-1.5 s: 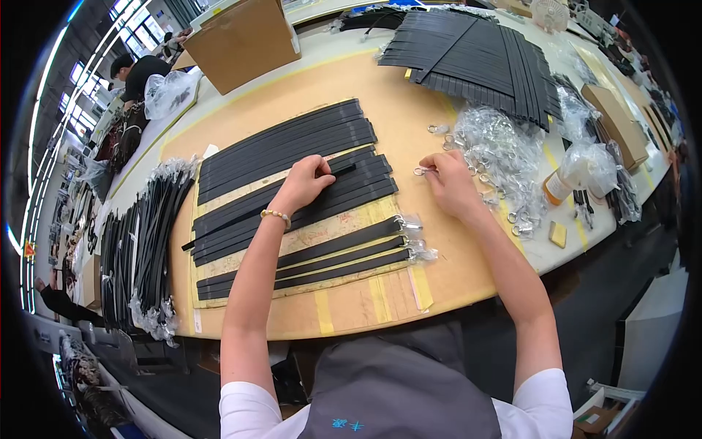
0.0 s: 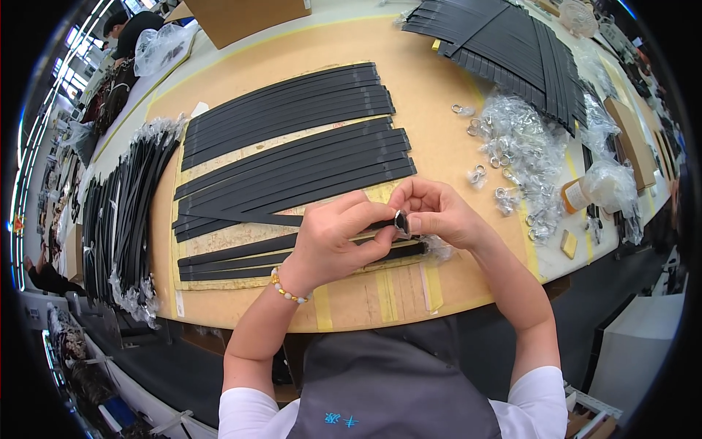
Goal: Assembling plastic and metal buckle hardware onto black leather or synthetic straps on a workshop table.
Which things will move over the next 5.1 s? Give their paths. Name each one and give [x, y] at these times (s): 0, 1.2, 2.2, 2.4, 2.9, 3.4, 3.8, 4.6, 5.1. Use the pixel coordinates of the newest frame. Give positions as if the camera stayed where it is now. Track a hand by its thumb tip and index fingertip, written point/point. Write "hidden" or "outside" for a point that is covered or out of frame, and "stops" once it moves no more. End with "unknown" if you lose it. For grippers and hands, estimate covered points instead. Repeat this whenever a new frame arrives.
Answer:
black strap: [283, 219] [288, 229] [284, 229] [284, 230] [299, 212] [308, 237] [284, 246] stops
plastic-wrapped metal clasp: [401, 222] [415, 216] [409, 218] [408, 219] [435, 192] [425, 213] stops
plastic-wrapped metal clasp: [477, 176] [477, 176] [477, 176] [477, 176] [477, 176] [458, 176] [445, 176] [417, 161] [411, 168]
left hand: [386, 229]/[390, 215] [385, 231]/[384, 215] [382, 235]/[389, 210] [384, 235]/[393, 210] [207, 206]/[198, 218] [254, 229]/[244, 233] [379, 183]/[371, 173] [380, 185]/[375, 176] [385, 185]/[380, 173]
right hand: [407, 222]/[398, 212] [394, 220]/[398, 226] [397, 226]/[398, 228] [393, 228]/[397, 231] [414, 199]/[419, 207] [465, 161]/[474, 158] [444, 181]/[451, 173] [420, 161]/[421, 157] [412, 165]/[412, 160]

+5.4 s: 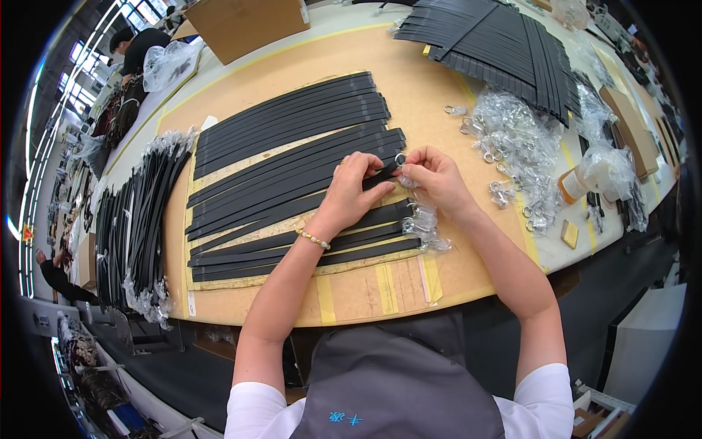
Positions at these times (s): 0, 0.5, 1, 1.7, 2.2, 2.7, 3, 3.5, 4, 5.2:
black strap: [292, 212] [289, 212] [287, 218] [293, 222] [296, 219] [303, 227] stops
plastic-wrapped metal clasp: [404, 168] [402, 169] [411, 164] [396, 196] [405, 215] [409, 212] [406, 225] [407, 226] [411, 212] [420, 217]
left hand: [388, 181]/[381, 171] [375, 176]/[368, 163] [376, 187]/[373, 169] [382, 204]/[378, 189] [389, 219]/[391, 208] [397, 224]/[392, 210] [392, 224]/[383, 208] [393, 224]/[386, 209] [393, 224]/[389, 210] [386, 222]/[396, 210]
right hand: [405, 166]/[407, 163] [403, 168]/[406, 165] [419, 160]/[420, 151] [406, 192]/[396, 180] [411, 204]/[403, 201] [398, 213]/[401, 216] [397, 211]/[402, 216] [397, 214]/[402, 216] [394, 214]/[399, 218] [394, 218]/[388, 222]

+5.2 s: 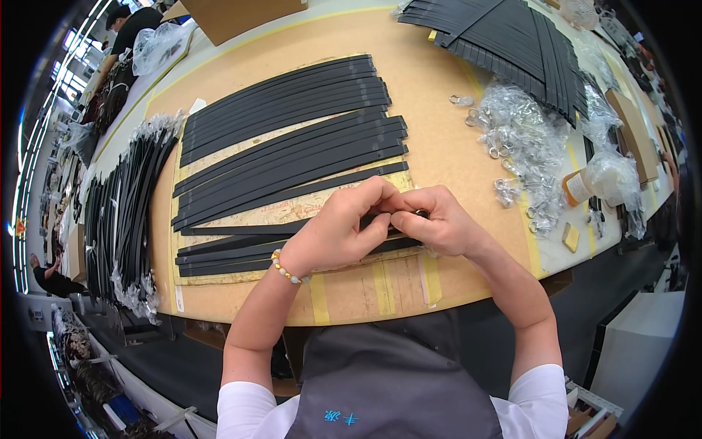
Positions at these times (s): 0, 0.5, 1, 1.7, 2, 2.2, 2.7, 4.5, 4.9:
black strap: [292, 228] [288, 230] [274, 230] stops
black strap: [287, 194] [287, 194] [268, 211] [259, 215] [263, 218] [260, 218] [257, 211] stops
plastic-wrapped metal clasp: [506, 192] [506, 192] [428, 159] [404, 175] [383, 191] [384, 189] [395, 206] [407, 194] [403, 200]
left hand: [385, 220]/[397, 207] [379, 198]/[379, 192] [367, 187]/[359, 180] [366, 192]/[366, 173] [374, 201]/[375, 182] [378, 197]/[375, 179] [385, 214]/[388, 200] [383, 213]/[379, 198] [381, 215]/[382, 205]
right hand: [394, 215]/[387, 219] [508, 178]/[518, 173] [437, 155]/[433, 153] [419, 161]/[408, 166] [401, 176]/[391, 179] [411, 177]/[395, 165] [403, 202]/[395, 192] [391, 200]/[393, 206] [388, 209]/[395, 219]

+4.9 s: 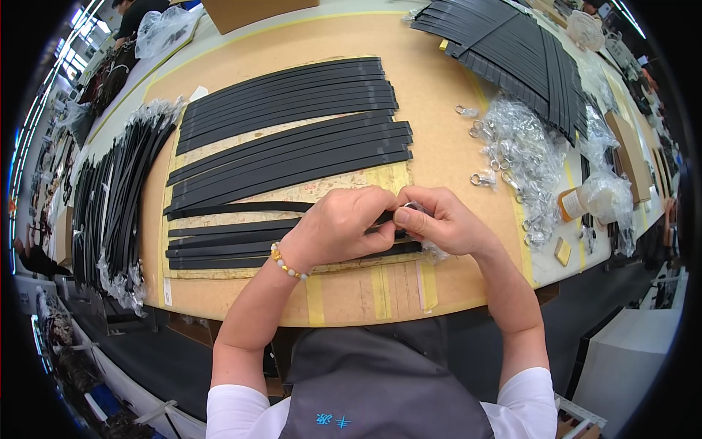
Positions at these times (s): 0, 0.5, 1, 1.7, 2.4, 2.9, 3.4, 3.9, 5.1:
black strap: [287, 206] [326, 196] [303, 211] [292, 208] stops
black strap: [283, 181] [283, 181] [283, 181] [283, 181] [289, 205] [290, 211] [290, 215] [290, 222] [287, 216]
plastic-wrapped metal clasp: [412, 206] [439, 191] [416, 189] stops
plastic-wrapped metal clasp: [483, 179] [483, 179] [483, 179] [457, 175] [424, 174] [405, 205] [411, 212] [404, 217] [406, 211]
left hand: [387, 219]/[389, 209] [358, 199]/[355, 186] [247, 214]/[238, 214] [374, 161]/[369, 155] [379, 188]/[381, 171] [388, 213]/[389, 199] [388, 223]/[398, 209] [389, 227]/[384, 206] [389, 228]/[386, 215]
right hand: [396, 213]/[400, 224] [416, 190]/[430, 207] [396, 188]/[400, 178] [460, 179]/[465, 171] [431, 173]/[428, 160] [425, 202]/[412, 190] [399, 221]/[396, 216] [399, 214]/[400, 217] [392, 216]/[395, 222]

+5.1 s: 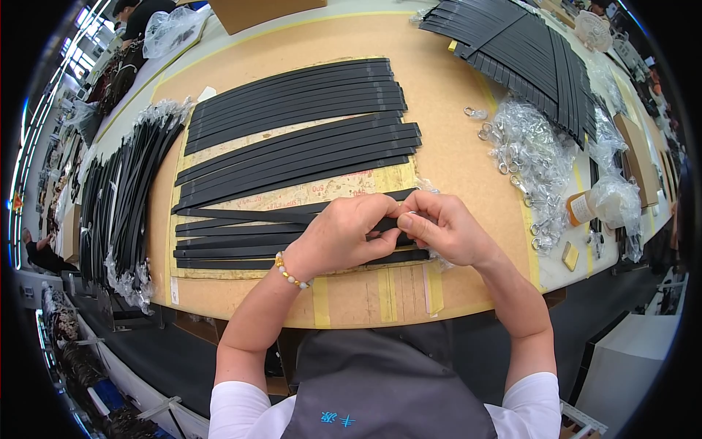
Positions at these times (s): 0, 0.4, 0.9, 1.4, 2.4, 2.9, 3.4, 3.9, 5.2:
black strap: [294, 218] [295, 218] [295, 220] [293, 219] [268, 214] hidden hidden hidden hidden
black strap: [290, 182] [290, 182] [290, 182] [290, 182] [273, 191] [236, 223] [221, 229] [213, 238] [218, 236]
plastic-wrapped metal clasp: [412, 215] [413, 219] [418, 220] [429, 201] [429, 201] hidden hidden hidden hidden
plastic-wrapped metal clasp: [487, 132] [487, 132] [487, 132] [489, 132] [460, 150] [421, 175] [441, 176] [422, 196] [415, 222]
left hand: [396, 232]/[393, 219] [395, 233]/[396, 221] [375, 228]/[386, 210] [382, 207]/[383, 203] [378, 158]/[372, 152] [391, 186]/[394, 167] [400, 203]/[398, 182] [403, 213]/[402, 193] [409, 236]/[407, 218]
right hand: [399, 219]/[402, 226] [401, 227]/[408, 232] [402, 229]/[400, 236] [494, 141]/[497, 136] [465, 150]/[463, 142] [432, 169]/[431, 164] [448, 163]/[447, 161] [432, 181]/[431, 174] [420, 222]/[418, 216]

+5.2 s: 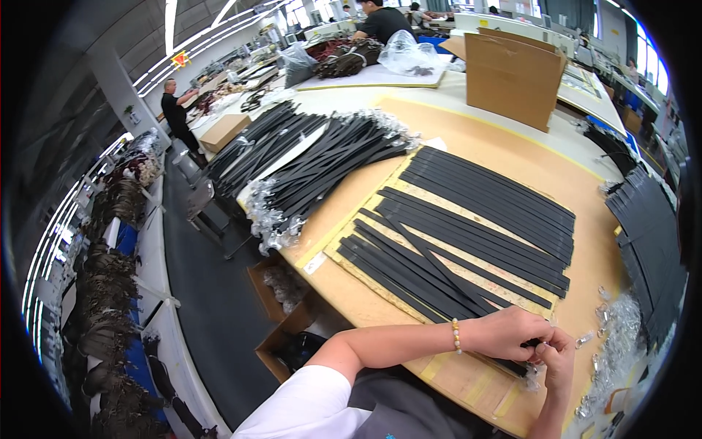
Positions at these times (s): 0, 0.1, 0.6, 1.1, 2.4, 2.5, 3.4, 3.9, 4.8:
black strap: [444, 272] [442, 270] [435, 270] [435, 274] [476, 292] [476, 292] [450, 276] [439, 270] [429, 270]

